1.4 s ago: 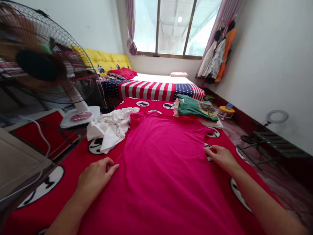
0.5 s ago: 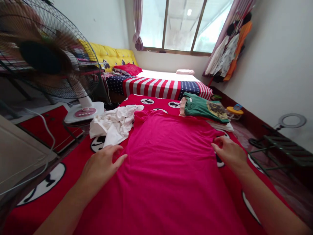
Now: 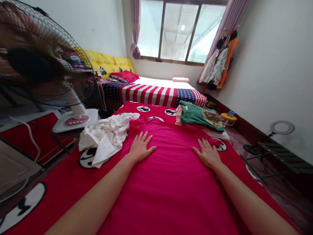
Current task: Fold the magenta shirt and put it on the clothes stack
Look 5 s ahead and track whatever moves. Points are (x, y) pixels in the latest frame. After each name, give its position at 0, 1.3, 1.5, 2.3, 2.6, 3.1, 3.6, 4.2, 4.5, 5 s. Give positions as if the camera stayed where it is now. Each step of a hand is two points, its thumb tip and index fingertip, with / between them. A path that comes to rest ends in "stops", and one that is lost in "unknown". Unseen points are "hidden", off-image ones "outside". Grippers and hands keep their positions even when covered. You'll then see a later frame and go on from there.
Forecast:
magenta shirt: (169, 173) (153, 156) (157, 157) (161, 159) (159, 156) (156, 152) (157, 162) (144, 190) (140, 194) (164, 182)
left hand: (156, 146)/(152, 136) (128, 127)/(127, 125) (134, 128)/(129, 132) (153, 147)/(158, 141) (151, 146)/(155, 147) (138, 135)/(143, 133) (136, 133)/(139, 128) (101, 203)/(97, 202) (94, 222)/(104, 207) (145, 226)/(152, 217)
right hand: (193, 148)/(199, 140) (160, 140)/(161, 134) unknown

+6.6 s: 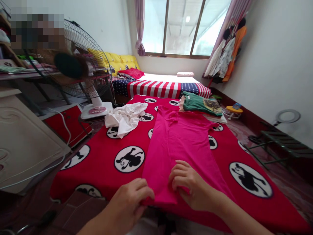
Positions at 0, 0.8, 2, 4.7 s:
magenta shirt: (183, 153) (183, 147) (186, 151) (181, 139)
left hand: (140, 208)/(151, 204) (173, 127)/(171, 120) (165, 137)/(165, 136) (188, 168)/(200, 173)
right hand: (181, 191)/(176, 196) (174, 182)/(165, 173) (156, 200)/(158, 188) (200, 156)/(204, 161)

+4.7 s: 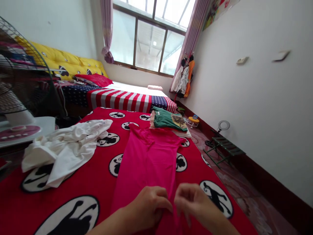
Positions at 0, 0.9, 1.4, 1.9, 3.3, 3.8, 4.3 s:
magenta shirt: (152, 170) (149, 166) (144, 167) (141, 168) (145, 186) (141, 187) (141, 194)
left hand: (161, 210)/(174, 214) (172, 219)/(174, 213) (170, 223)/(173, 216) (166, 222)/(168, 217) (164, 167)/(159, 161) (155, 149)/(151, 142) (147, 155)/(147, 147)

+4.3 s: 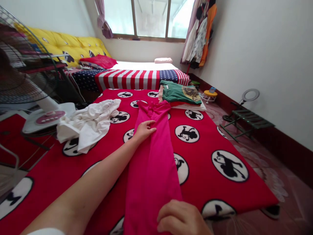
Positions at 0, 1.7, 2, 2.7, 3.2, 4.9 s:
magenta shirt: (153, 160) (154, 142) (153, 142) (155, 137) (155, 142) (149, 163)
left hand: (157, 129)/(156, 122) (152, 113)/(154, 110) (152, 113)/(155, 112) (160, 119)/(159, 111) (158, 117)/(154, 110) (109, 181)/(121, 176)

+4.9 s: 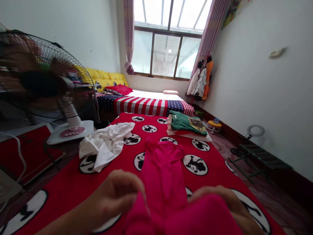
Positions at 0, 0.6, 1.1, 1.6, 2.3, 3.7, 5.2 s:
magenta shirt: (165, 189) (162, 170) (162, 170) (163, 172) (160, 166) (173, 167) (173, 164)
left hand: (138, 198)/(144, 198) (155, 147)/(153, 141) (149, 149)/(151, 142) (164, 159)/(165, 146) (150, 147)/(152, 144) (125, 136)/(135, 136) (159, 176)/(159, 173)
right hand: (209, 214)/(189, 202) (175, 152)/(173, 148) (177, 151)/(174, 148) (162, 158)/(163, 146) (157, 182)/(158, 164) (194, 155)/(193, 158) (163, 167)/(162, 166)

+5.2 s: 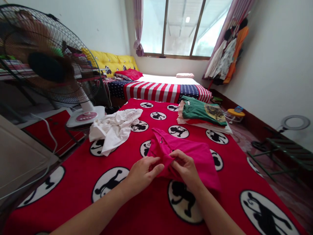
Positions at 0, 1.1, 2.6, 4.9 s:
magenta shirt: (182, 157) (181, 157) (183, 157) (201, 109)
left hand: (164, 168)/(165, 164) (148, 178)/(144, 176) (182, 160)/(184, 147) (161, 141)/(160, 133)
right hand: (170, 160)/(169, 158) (174, 177)/(170, 179) (170, 175)/(167, 175) (219, 106)/(223, 103)

